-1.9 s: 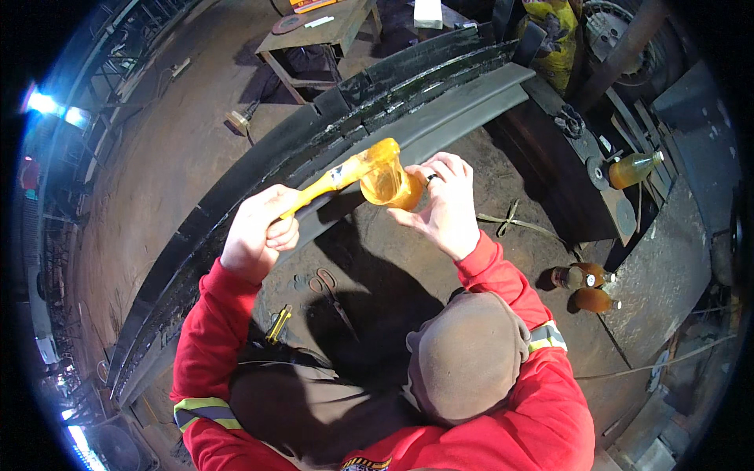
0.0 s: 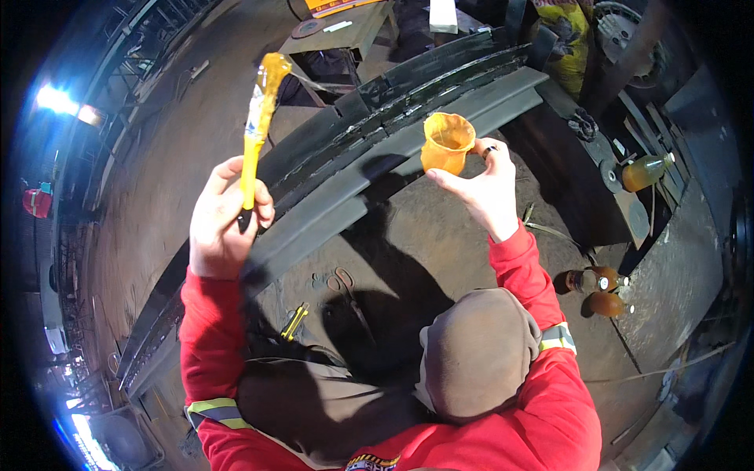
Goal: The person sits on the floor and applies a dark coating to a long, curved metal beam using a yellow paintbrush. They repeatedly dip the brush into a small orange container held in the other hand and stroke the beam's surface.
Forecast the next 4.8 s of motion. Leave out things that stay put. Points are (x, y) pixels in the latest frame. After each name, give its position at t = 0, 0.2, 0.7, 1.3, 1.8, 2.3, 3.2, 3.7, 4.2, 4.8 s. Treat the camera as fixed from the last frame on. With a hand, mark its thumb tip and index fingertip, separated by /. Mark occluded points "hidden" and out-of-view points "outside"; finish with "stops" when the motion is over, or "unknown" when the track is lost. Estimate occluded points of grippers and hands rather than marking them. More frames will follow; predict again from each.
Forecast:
yellow paintbrush: (256, 132) (198, 149) (147, 198) (263, 215) (266, 207) (272, 202) (284, 176) (286, 179) (316, 146) (308, 167)
left hand: (231, 190)/(245, 158) (190, 197)/(196, 169) (151, 241)/(146, 219) (252, 235)/(252, 222) (251, 224)/(248, 216) (248, 229)/(255, 221) (255, 194)/(270, 183) (254, 199)/(272, 186) (275, 171)/(299, 153) (278, 189)/(294, 176)
right hand: (432, 175)/(462, 148) (435, 178)/(468, 149) (443, 175)/(478, 149) (434, 183)/(469, 155) (430, 183)/(466, 156) (428, 184)/(463, 155) (424, 178)/(456, 148) (430, 180)/(459, 149) stops

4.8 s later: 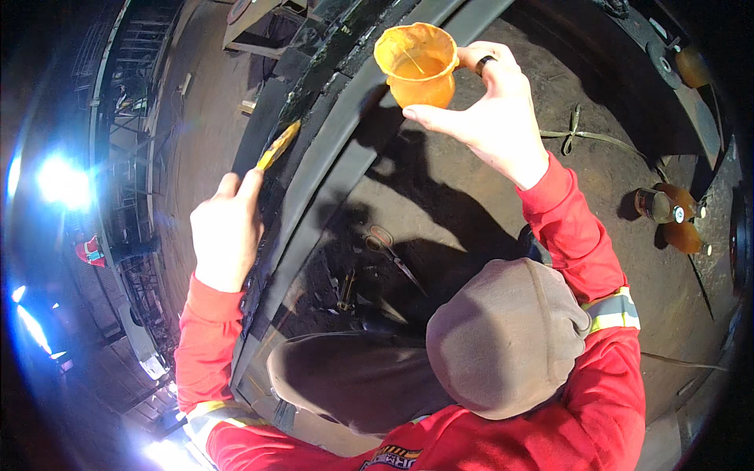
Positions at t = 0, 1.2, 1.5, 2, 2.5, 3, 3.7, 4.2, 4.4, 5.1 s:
yellow paintbrush: (269, 155) (282, 112) (291, 100) (287, 111) (283, 95) (279, 119) (241, 189) (237, 228) (230, 222) (221, 269)
small orange container: (418, 67) (419, 62) (419, 61) (418, 63) (426, 57) (428, 65) (418, 73) (416, 84) (403, 90) (297, 183)
left hand: (247, 193)/(256, 173) (270, 139)/(263, 126) (277, 119)/(272, 113) (272, 131)/(265, 131) (268, 109)/(259, 110) (273, 133)/(260, 138) (233, 212)/(227, 211) (227, 244)/(223, 244) (221, 241)/(217, 239) (214, 300)/(199, 288)
right hand: (415, 113)/(445, 59) (411, 109)/(441, 57) (412, 108)/(443, 55) (412, 110)/(440, 56) (421, 102)/(457, 51) (423, 108)/(451, 60) (411, 120)/(443, 69) (409, 129)/(445, 85) (401, 136)/(430, 87) (323, 211)/(295, 166)

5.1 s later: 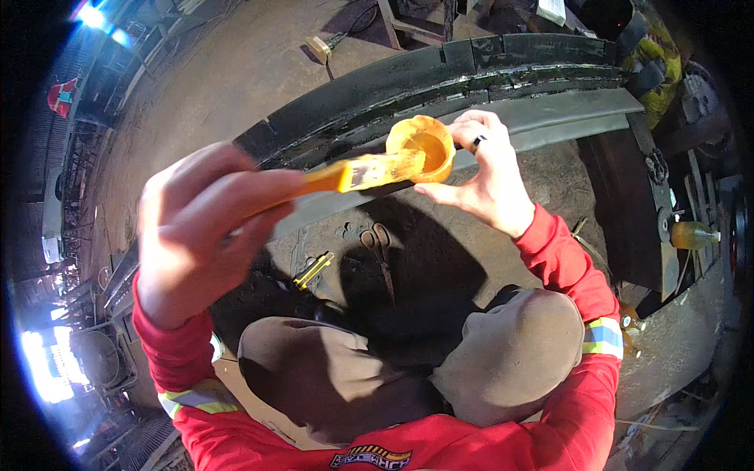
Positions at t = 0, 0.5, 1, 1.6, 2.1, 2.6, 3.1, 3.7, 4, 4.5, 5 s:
yellow paintbrush: (330, 179) (367, 161) (352, 159) (351, 160) (95, 91) (270, 169) (273, 157) (294, 146) (288, 145) (238, 191) (242, 184)
small orange container: (422, 150) (418, 165) (428, 158) (437, 145) (445, 149) (475, 142) stops
left hand: (273, 212)/(277, 183) (333, 175)/(346, 155) (313, 183)/(308, 169) (298, 177)/(303, 175) (96, 181)/(96, 134) (249, 189)/(244, 182) (257, 172)/(250, 163) (269, 162)/(263, 154) (263, 164)/(260, 156) (225, 201)/(219, 198) (224, 197)/(218, 191)
right hand: (423, 189)/(438, 137) (427, 197)/(435, 146) (432, 189)/(446, 142) (429, 184)/(463, 141) (439, 188)/(471, 144) (459, 181)/(499, 144) stops

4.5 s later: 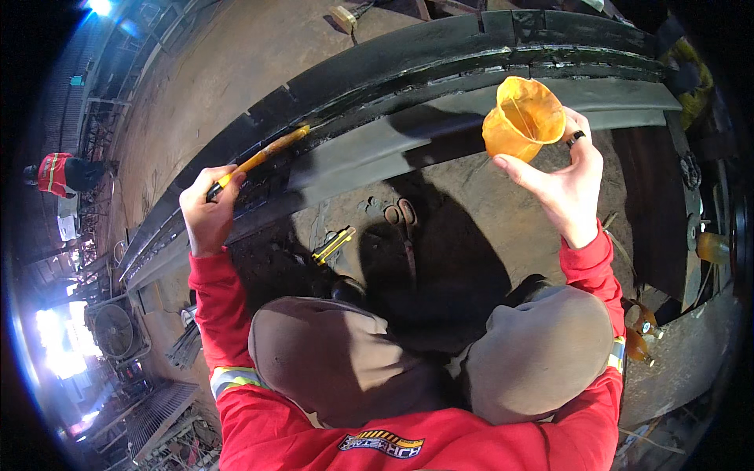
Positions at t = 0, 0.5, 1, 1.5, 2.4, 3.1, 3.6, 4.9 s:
yellow paintbrush: (258, 158) (262, 151) (289, 135) (293, 136) (264, 145) (248, 161) (240, 177) (248, 169)
small orange container: (522, 120) (519, 121) (518, 124) (527, 122) (458, 20) (474, 45) (472, 53) (476, 52)
left hand: (244, 169)/(237, 165) (243, 164)/(237, 158) (267, 149)/(260, 142) (272, 150)/(264, 146) (246, 158)/(242, 153) (231, 181)/(222, 173) (229, 200)/(217, 191) (228, 193)/(229, 179)
right hand: (500, 163)/(542, 126) (497, 163)/(541, 128) (495, 166)/(537, 130) (504, 163)/(544, 126) (443, 87)/(464, 23) (458, 100)/(475, 48) (455, 109)/(477, 59) (456, 110)/(479, 57)

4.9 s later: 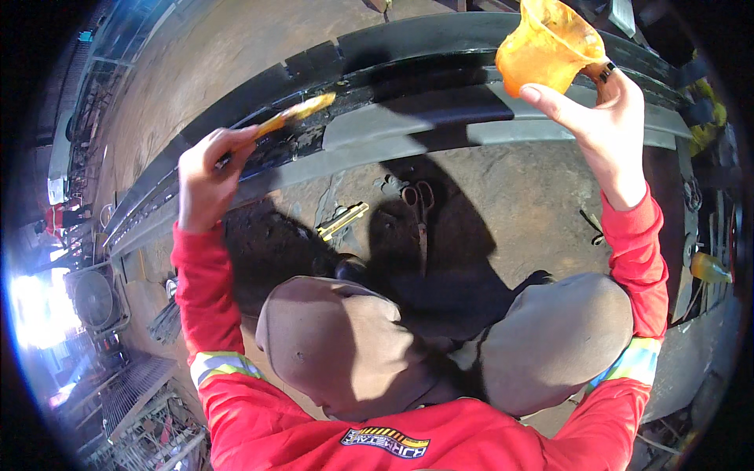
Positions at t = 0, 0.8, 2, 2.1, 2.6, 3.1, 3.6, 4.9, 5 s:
yellow paintbrush: (275, 122) (281, 117) (262, 132) (270, 132) (269, 116) (492, 61) (420, 92) (248, 174) (251, 171)
small orange container: (548, 47) (557, 49) (565, 46) (565, 48) (550, 55) (497, 91) (472, 103) (320, 130) (317, 124)
left hand: (247, 146)/(252, 130) (260, 135)/(264, 119) (243, 156)/(242, 145) (250, 156)/(249, 144) (237, 146)/(236, 132) (427, 74)/(471, 42) (354, 107)/(354, 81) (217, 206)/(225, 194) (219, 202)/(229, 191)
right hand: (524, 92)/(544, 52) (533, 92)/(553, 51) (541, 88)/(559, 50) (541, 88)/(559, 50) (522, 103)/(551, 58) (503, 136)/(522, 70) (486, 146)/(496, 75) (341, 162)/(332, 101) (336, 160)/(333, 100)

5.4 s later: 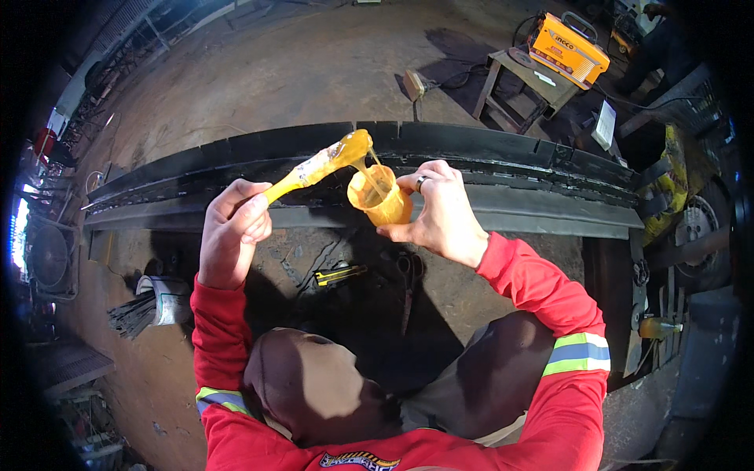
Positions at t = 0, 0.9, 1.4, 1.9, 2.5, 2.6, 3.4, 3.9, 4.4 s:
yellow paintbrush: (306, 173) (193, 90) (295, 196) (195, 203) (233, 201) (240, 193) (221, 200) (203, 185) (218, 183)
small orange container: (381, 197) (371, 200) (394, 169) (420, 151) (431, 148) (428, 149) (422, 155) (430, 136) (459, 133)
left hand: (259, 199)/(271, 190) (135, 164)/(153, 136) (251, 231)/(261, 214) (192, 244)/(199, 228) (243, 214)/(235, 207) (251, 195)/(240, 193) (206, 222)/(206, 209) (185, 198)/(188, 189) (200, 191)/(203, 183)
right hand: (385, 234)/(399, 186) (375, 243)/(392, 190) (385, 208)/(413, 171) (408, 188)/(433, 155) (421, 183)/(440, 153) (417, 183)/(436, 153) (406, 193)/(432, 157) (415, 172)/(434, 136) (445, 169)/(465, 135)

